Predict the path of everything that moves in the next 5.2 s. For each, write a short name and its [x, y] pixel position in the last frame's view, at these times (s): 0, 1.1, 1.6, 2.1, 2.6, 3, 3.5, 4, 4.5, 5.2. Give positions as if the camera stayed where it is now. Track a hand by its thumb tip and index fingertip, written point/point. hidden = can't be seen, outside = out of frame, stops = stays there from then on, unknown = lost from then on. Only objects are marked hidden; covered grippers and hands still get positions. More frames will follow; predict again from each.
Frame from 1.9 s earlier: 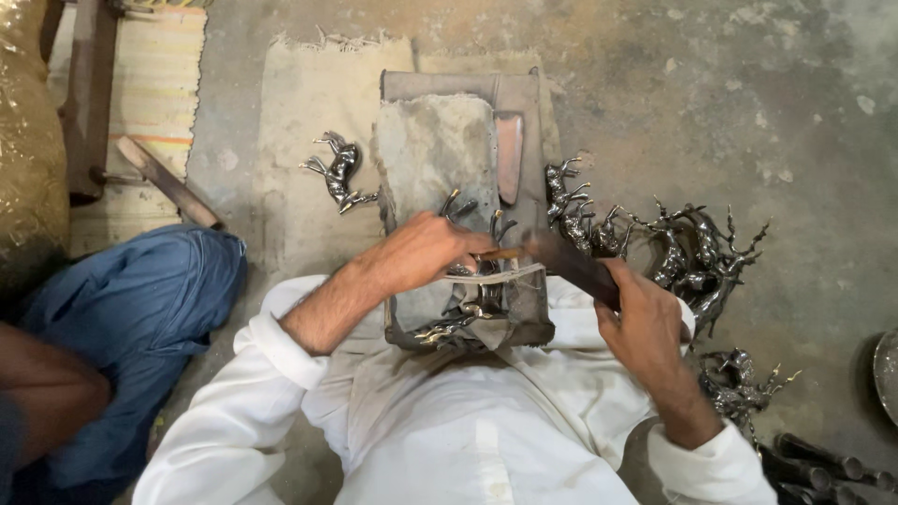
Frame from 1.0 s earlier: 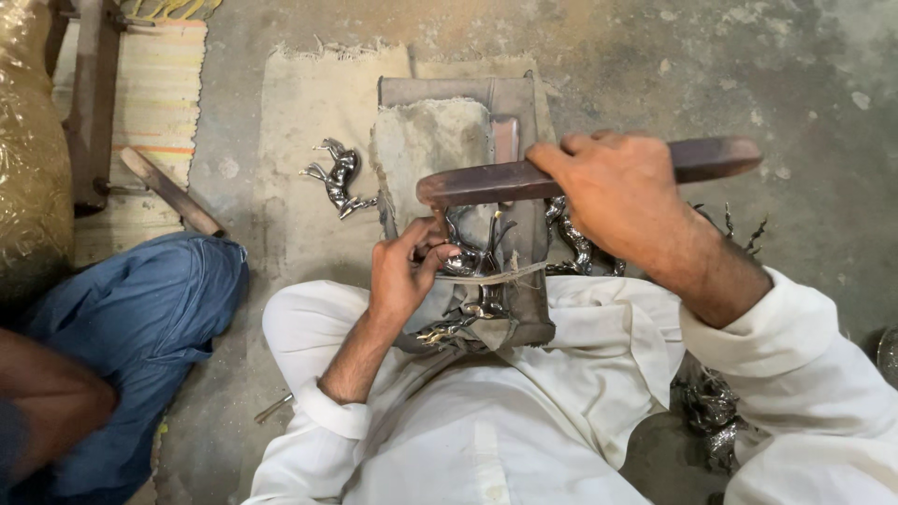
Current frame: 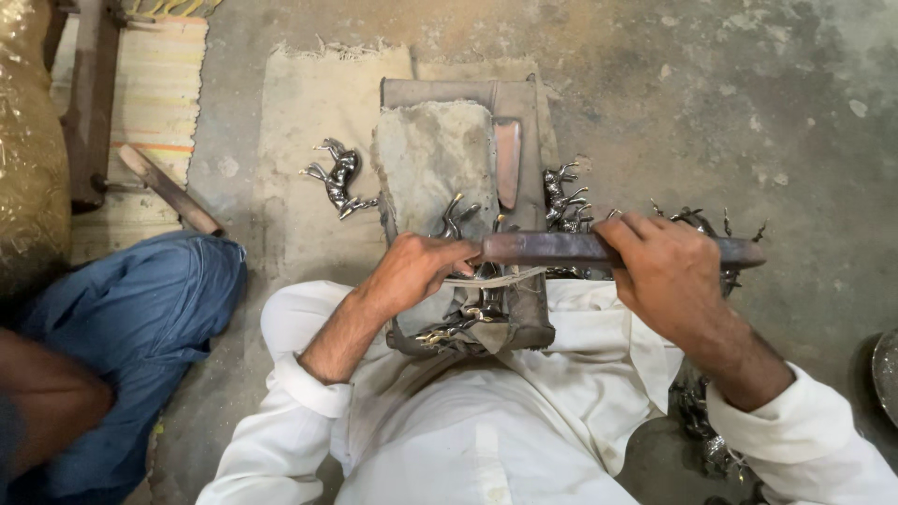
dark wooden mallet stick: [622, 251] [642, 268] [618, 268] [592, 239] [599, 186] [622, 221] [620, 250] [619, 269] [589, 285] [607, 261]
small wooden-handled chisel: [474, 260] [490, 258] [487, 255] [429, 234] [446, 237] [461, 244] [474, 255] [451, 238] [492, 244] [490, 248]
left hand: [438, 270]/[475, 248] [463, 265]/[490, 251] [462, 264]/[486, 249] [452, 248]/[434, 242] [457, 254]/[447, 233] [459, 260]/[466, 237] [444, 272]/[479, 250] [449, 252]/[453, 234] [478, 262]/[492, 241] [453, 259]/[487, 243]
right hand: [617, 266]/[605, 233] [615, 267]/[640, 248] [618, 285]/[611, 247] [590, 257]/[577, 220] [580, 194]/[555, 171] [608, 232]/[591, 205] [621, 261]/[605, 226] [616, 284]/[613, 248] [573, 296]/[586, 272] [610, 279]/[606, 239]

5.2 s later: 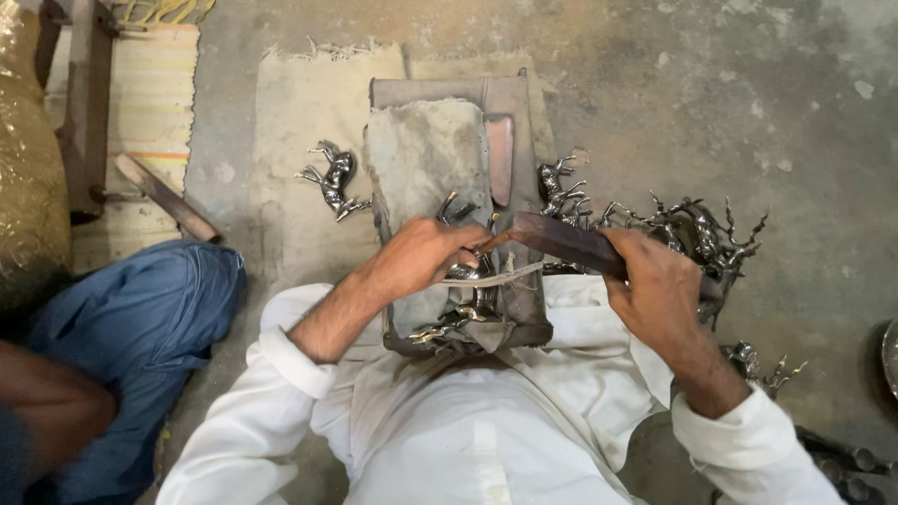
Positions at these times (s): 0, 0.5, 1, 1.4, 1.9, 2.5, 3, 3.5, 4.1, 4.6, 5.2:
dark wooden mallet stick: [606, 255] [593, 223] [595, 168] [591, 137] [629, 192] [602, 257] [612, 248] [589, 184] [585, 171] [553, 142] [608, 203]
small wooden-handled chisel: [487, 245] [433, 232] [446, 229] [454, 228] [481, 241] [484, 222] [501, 238] [472, 219] [457, 222] [451, 223] [473, 223]
left hand: [451, 258]/[484, 241] [451, 246]/[435, 241] [458, 247]/[440, 231] [460, 250]/[449, 232] [461, 259]/[477, 238] [482, 249]/[479, 220] [485, 258]/[501, 233] [469, 247]/[465, 220] [464, 246]/[447, 226] [466, 244]/[446, 228] [475, 247]/[469, 226]
right hand: [610, 273]/[604, 233] [589, 239]/[575, 208] [573, 178]/[548, 156] [584, 168]/[592, 138] [611, 210]/[620, 180] [578, 281]/[580, 257] [605, 259]/[614, 230] [583, 206]/[588, 170] [585, 187]/[560, 157] [553, 167]/[531, 130] [599, 221]/[586, 190]

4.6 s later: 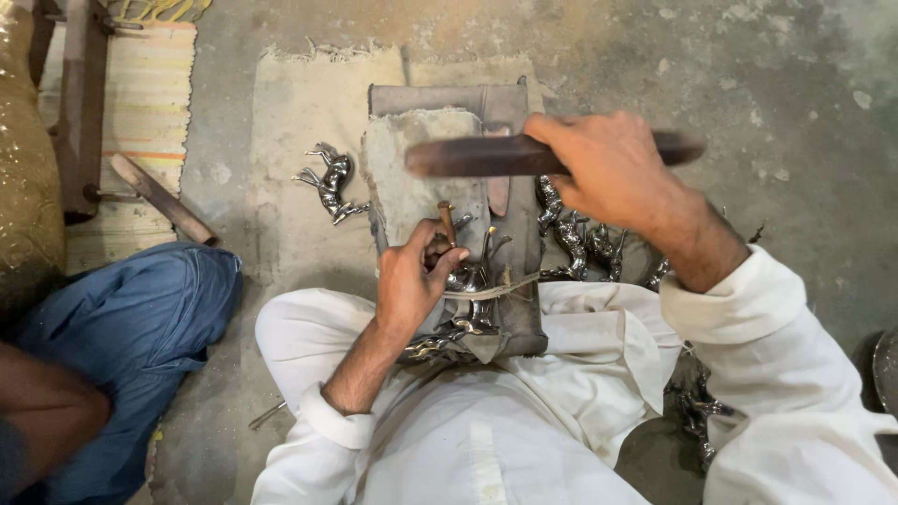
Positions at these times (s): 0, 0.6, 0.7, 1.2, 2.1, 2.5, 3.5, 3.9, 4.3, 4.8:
dark wooden mallet stick: [556, 153] [609, 213] [613, 224] [600, 236] [587, 172] [557, 156] [552, 143] [562, 133] [581, 200] [616, 193]
small wooden-handled chisel: [450, 230] [473, 230] [449, 215] [489, 226] [460, 214] [445, 221] [442, 223] [455, 222] [447, 201] [496, 229]
left hand: [466, 251]/[446, 235] [475, 255]/[468, 233] [465, 241]/[457, 221] [480, 256]/[491, 223] [465, 244]/[457, 221] [458, 246]/[438, 234] [460, 243]/[440, 230] [467, 247]/[450, 231] [463, 231]/[459, 205] [482, 255]/[497, 228]
right hand: [555, 177]/[534, 140] [599, 230]/[586, 199] [602, 239]/[584, 204] [578, 249]/[596, 226] [578, 189]/[560, 159] [545, 177]/[509, 146] [544, 162]/[508, 138] [565, 153]/[541, 114] [573, 233]/[575, 202] [585, 225]/[601, 204]

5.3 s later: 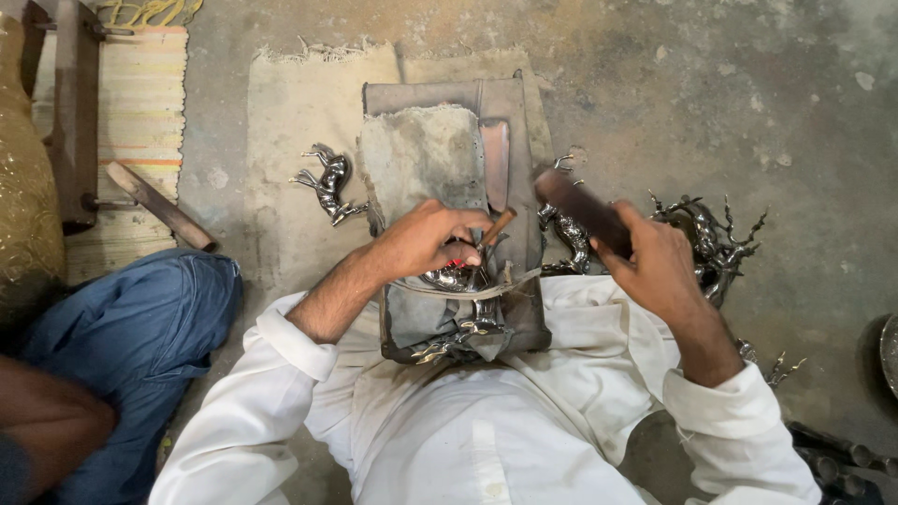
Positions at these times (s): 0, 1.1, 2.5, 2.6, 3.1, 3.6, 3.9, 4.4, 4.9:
dark wooden mallet stick: [606, 229] [615, 241] [543, 281] [553, 282] [745, 311] [768, 286] [697, 266] [708, 350] [730, 415]
small wooden-handled chisel: [492, 233] [492, 227] [399, 240] [399, 237] [400, 222] hidden hidden hidden hidden
left hand: [479, 259]/[494, 234] [478, 256]/[492, 229] [430, 264]/[408, 233] [431, 260]/[409, 229] [434, 245]/[412, 215] [435, 240]/[415, 207] [441, 236]/[426, 207] [441, 241]/[425, 215] [425, 254]/[407, 225]
right hand: [595, 243]/[607, 217] [604, 251]/[610, 217] [520, 292]/[526, 278] [527, 293]/[536, 277] [701, 331]/[724, 316] [722, 303]/[741, 294] [664, 294]/[671, 274] [679, 389]/[687, 365] [705, 454]/[711, 435]

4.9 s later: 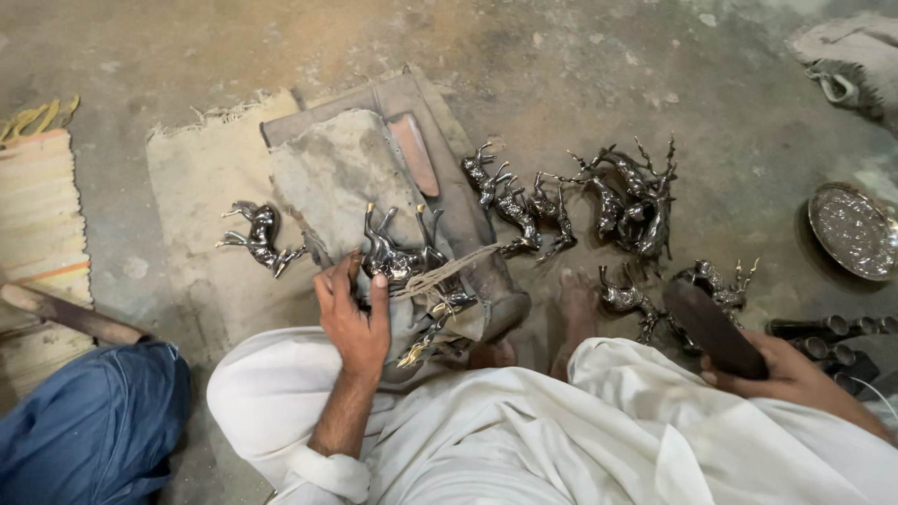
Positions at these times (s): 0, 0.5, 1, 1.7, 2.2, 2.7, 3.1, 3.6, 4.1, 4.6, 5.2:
dark wooden mallet stick: [718, 334] [553, 286] [527, 250] hidden hidden hidden hidden hidden hidden hidden hidden
left hand: [380, 276]/[353, 253] [376, 284]/[351, 266] [389, 299]/[363, 284] [396, 294]/[370, 277] [405, 283]/[375, 261] [389, 280]/[368, 258] [380, 281]/[363, 259] [379, 289]/[366, 266] [374, 287]/[364, 263] [375, 277]/[368, 256] [377, 269]/[371, 247]
right hand: [712, 379]/[710, 360] [546, 280]/[547, 256] [535, 263]/[539, 240] [494, 279]/[502, 259] [598, 362]/[607, 354] [599, 343]/[592, 341] [586, 316]/[576, 318] [555, 255]/[554, 242] [480, 234]/[458, 207] [489, 226]/[482, 213] [487, 244]/[488, 227]

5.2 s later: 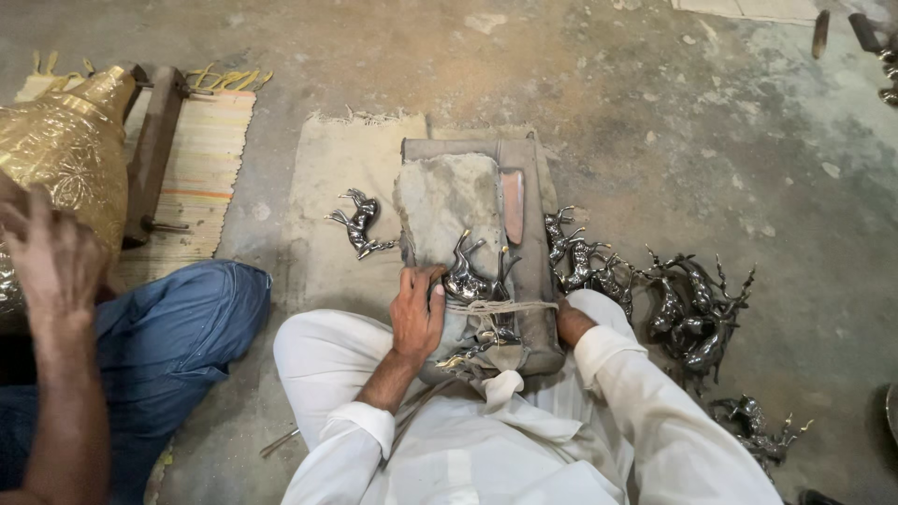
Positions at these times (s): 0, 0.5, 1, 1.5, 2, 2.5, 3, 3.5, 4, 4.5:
small wooden-handled chisel: hidden hidden [432, 269] [435, 276] [432, 276] [427, 275] [426, 279] [429, 278] [427, 275] [474, 339]
left hand: [439, 283]/[442, 263] [439, 278]/[440, 256] [441, 281]/[440, 260] [441, 290]/[441, 270] [440, 292]/[441, 272] [433, 292]/[435, 272] [435, 292]/[434, 274] [437, 293]/[437, 274] [437, 289]/[435, 271] [470, 336]/[470, 322]
right hand: [540, 299]/[546, 284] [546, 327]/[541, 310] [552, 282]/[548, 290] [610, 350]/[606, 357] [609, 359]/[607, 361] [559, 310]/[556, 318] [529, 296]/[528, 292] [516, 293]/[513, 282] [553, 290]/[549, 272] [608, 353]/[609, 340]

